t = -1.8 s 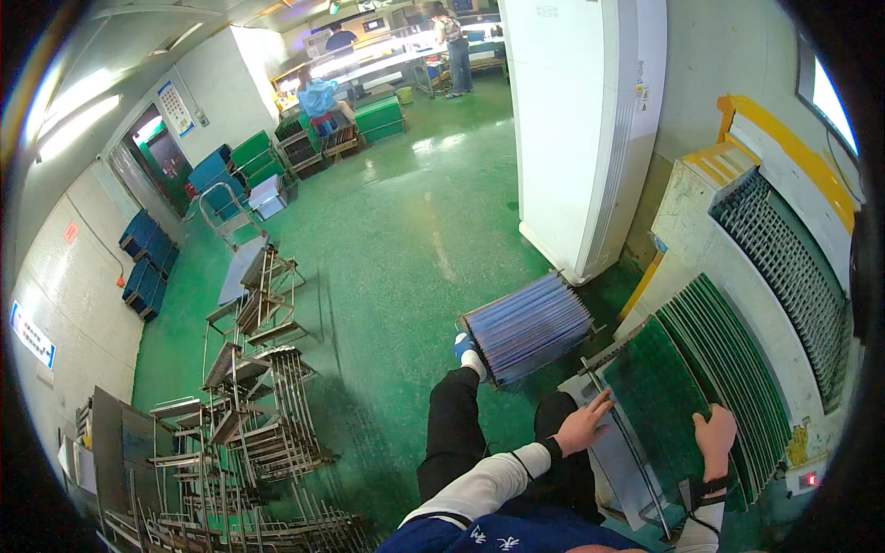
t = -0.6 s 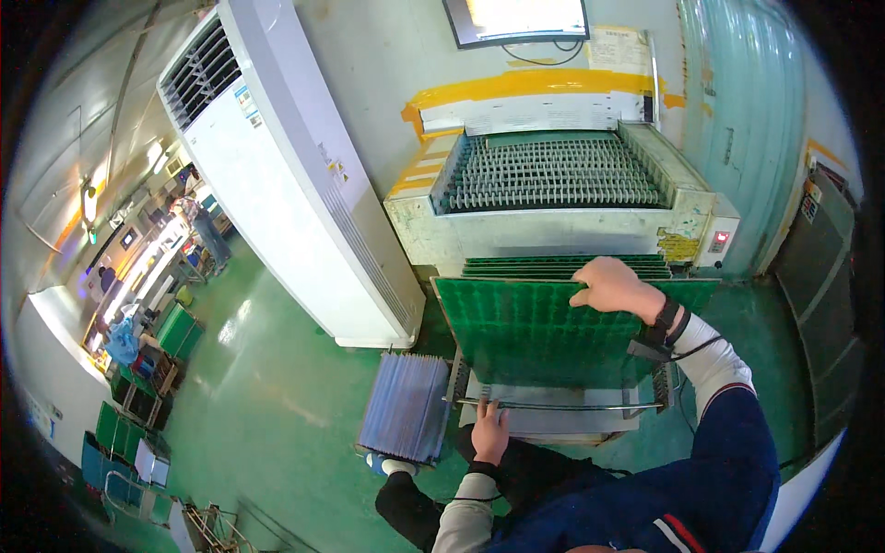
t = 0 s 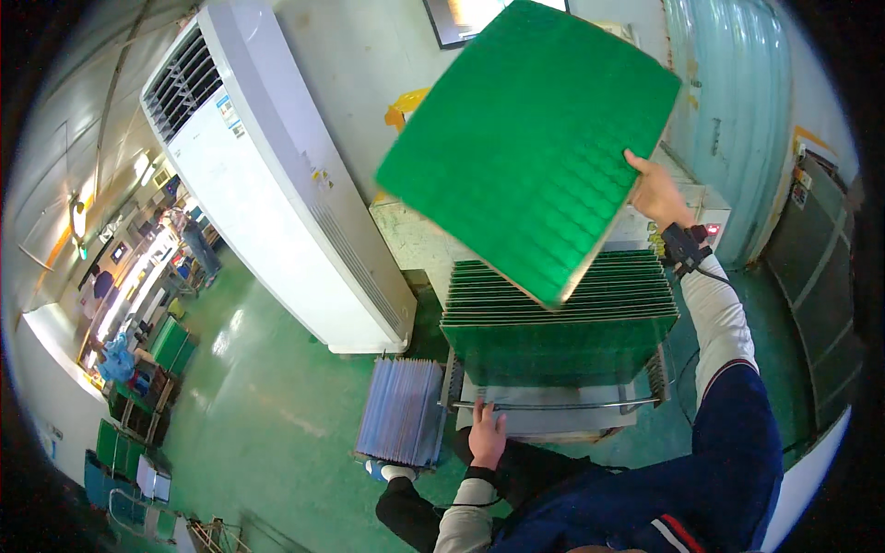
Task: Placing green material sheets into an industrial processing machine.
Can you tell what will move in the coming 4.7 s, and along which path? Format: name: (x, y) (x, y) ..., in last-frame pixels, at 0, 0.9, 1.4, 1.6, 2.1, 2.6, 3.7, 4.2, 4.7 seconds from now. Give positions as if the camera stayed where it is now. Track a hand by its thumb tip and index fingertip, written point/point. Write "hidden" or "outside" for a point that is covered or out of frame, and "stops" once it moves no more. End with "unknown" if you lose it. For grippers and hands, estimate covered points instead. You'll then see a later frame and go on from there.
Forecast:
green circuit board sheet: (532, 149) (540, 181) (539, 176) (539, 175) (538, 165) (539, 163) (531, 150) stops
right hand: (628, 149)/(611, 147) (560, 208)/(553, 222) (539, 206)/(541, 219) (530, 215)/(533, 207) (528, 204)/(530, 191) (524, 206)/(528, 192) (568, 376)/(563, 351) (559, 351)/(559, 333) (564, 347)/(571, 339)

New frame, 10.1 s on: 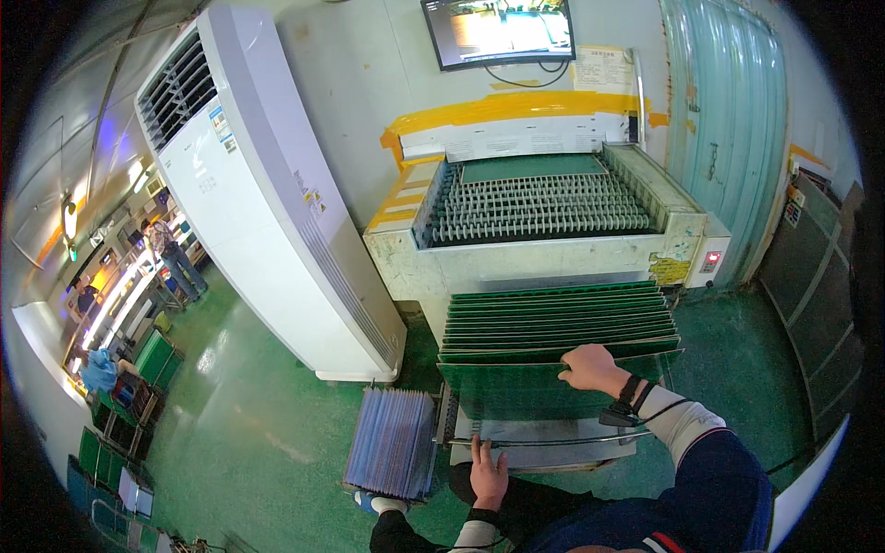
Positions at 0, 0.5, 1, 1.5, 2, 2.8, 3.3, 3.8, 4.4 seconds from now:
green circuit board sheet: (550, 390) (553, 395) (557, 380) (544, 200) (555, 207) (546, 205) (546, 202) (542, 198) (543, 187)
right hand: (560, 379)/(568, 367) (560, 378)/(567, 367) (579, 328)/(588, 307) (636, 195)/(620, 194) (573, 236)/(574, 240) (554, 237)/(547, 255) (549, 240)/(550, 250) (555, 238)/(561, 222) (548, 252)/(551, 238)

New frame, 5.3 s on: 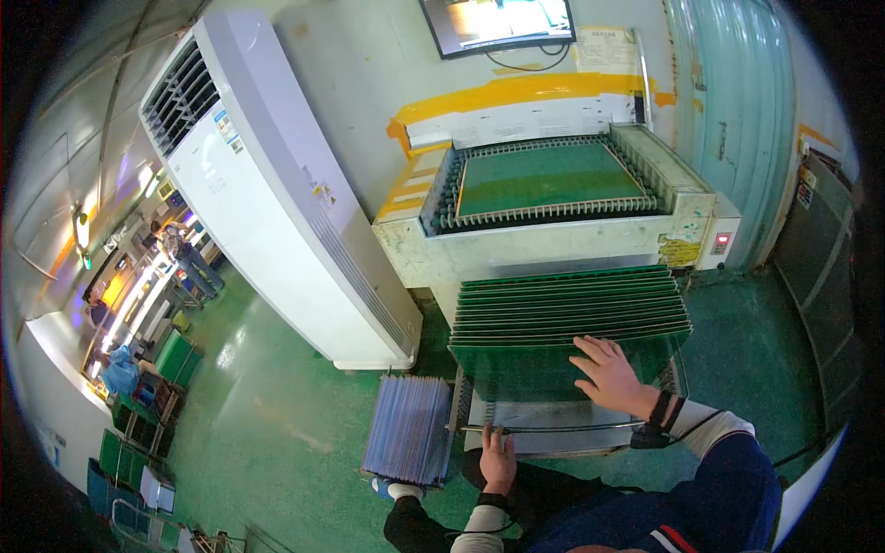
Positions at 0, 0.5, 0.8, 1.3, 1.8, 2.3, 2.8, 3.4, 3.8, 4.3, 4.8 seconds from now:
right hand: (579, 386)/(576, 361) (575, 366)/(579, 354) (574, 366)/(582, 358) (570, 363)/(580, 353) stops

